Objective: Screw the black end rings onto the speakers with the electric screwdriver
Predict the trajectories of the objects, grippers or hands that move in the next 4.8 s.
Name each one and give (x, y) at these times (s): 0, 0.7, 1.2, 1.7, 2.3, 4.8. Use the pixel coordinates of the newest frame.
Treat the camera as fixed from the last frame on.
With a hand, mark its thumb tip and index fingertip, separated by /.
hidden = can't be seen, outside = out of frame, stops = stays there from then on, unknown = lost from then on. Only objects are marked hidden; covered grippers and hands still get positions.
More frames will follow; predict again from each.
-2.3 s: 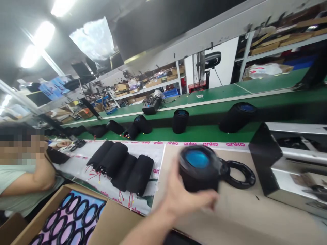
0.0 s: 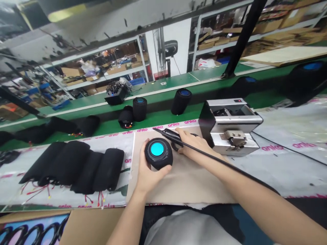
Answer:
black cylindrical speaker: (159, 154) (167, 162) (170, 164) (170, 166) (169, 164) (195, 157)
black electric screwdriver: (171, 135) (176, 142) (189, 146) (188, 153) (186, 152) hidden
black plastic end ring: (176, 144) (167, 157) (170, 162) (170, 164) (170, 163) (195, 156)
left hand: (171, 164)/(148, 140) (173, 178)/(159, 139) (184, 183)/(155, 141) (187, 188)/(157, 140) (182, 183)/(164, 147) (213, 167)/(193, 142)
right hand: (178, 147)/(176, 131) (175, 167)/(161, 132) (183, 181)/(169, 138) (175, 184)/(172, 145) (172, 177)/(174, 151) unknown

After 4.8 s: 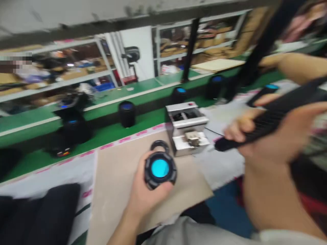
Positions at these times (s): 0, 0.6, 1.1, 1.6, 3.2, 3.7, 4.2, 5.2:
black cylindrical speaker: (160, 171) (162, 176) (162, 174) (162, 173) (162, 174) (162, 174) (163, 178) (162, 174)
black electric screwdriver: hidden (227, 105) (262, 99) (221, 96) (179, 118) (150, 95) (179, 100) (242, 110)
left hand: (176, 182)/(158, 154) (173, 182)/(154, 155) (172, 183)/(155, 155) (175, 184)/(157, 155) (177, 187)/(157, 155) (177, 188)/(156, 155) (174, 190)/(154, 156) (174, 188)/(154, 154)

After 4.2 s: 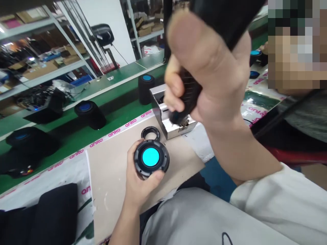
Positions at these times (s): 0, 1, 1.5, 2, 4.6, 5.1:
black cylindrical speaker: (152, 160) (148, 160) (146, 161) (150, 160) (79, 124) (43, 143)
black electric screwdriver: (128, 60) (202, 61) hidden hidden hidden hidden
left hand: (163, 168)/(141, 142) (162, 166)/(141, 140) (164, 168)/(142, 139) (161, 165)/(139, 139) (106, 114)/(96, 113) (74, 101)/(40, 98)

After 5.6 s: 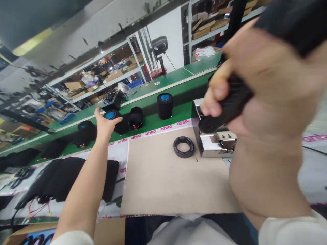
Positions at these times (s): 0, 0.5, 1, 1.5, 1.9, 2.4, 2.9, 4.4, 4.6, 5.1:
black cylindrical speaker: (115, 121) (149, 164) (153, 167) (166, 167) (165, 168) stops
black electric screwdriver: hidden (173, 137) (184, 142) (179, 150) (172, 155) (177, 153) (180, 154) (173, 162) (175, 160) (176, 161)
black plastic end ring: (184, 146) (179, 149) (177, 142) (160, 168) (159, 168) (161, 167) (161, 168) (158, 170) stops
left hand: (122, 119)/(102, 108) (157, 177)/(130, 144) (160, 184)/(140, 154) (174, 191)/(145, 151) (173, 191)/(147, 151) (174, 191)/(143, 151) (174, 195)/(142, 154) stops

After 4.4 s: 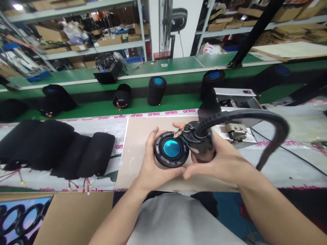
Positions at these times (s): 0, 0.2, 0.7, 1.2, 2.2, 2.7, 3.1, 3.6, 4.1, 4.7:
black cylindrical speaker: (171, 150) (172, 151) (172, 150) (172, 150) (172, 150) (171, 155) (207, 148) stops
black electric screwdriver: (199, 142) (200, 140) (201, 141) (192, 138) (197, 136) outside outside outside outside outside
black plastic end ring: (172, 149) (172, 150) (172, 149) (172, 149) (172, 148) (170, 154) (207, 147) stops
left hand: (189, 173)/(156, 129) (188, 174)/(157, 129) (188, 173)/(158, 128) (189, 172)/(160, 130) (188, 171)/(163, 133) (184, 171)/(167, 135) (219, 162)/(205, 129) (223, 163)/(208, 129) (222, 162)/(206, 129) (222, 162)/(205, 130)
right hand: (179, 173)/(177, 128) (177, 165)/(177, 127) (177, 167)/(178, 130) (180, 165)/(173, 130) (176, 165)/(177, 129) outside outside outside/(303, 99) outside/(301, 96) outside/(302, 101)

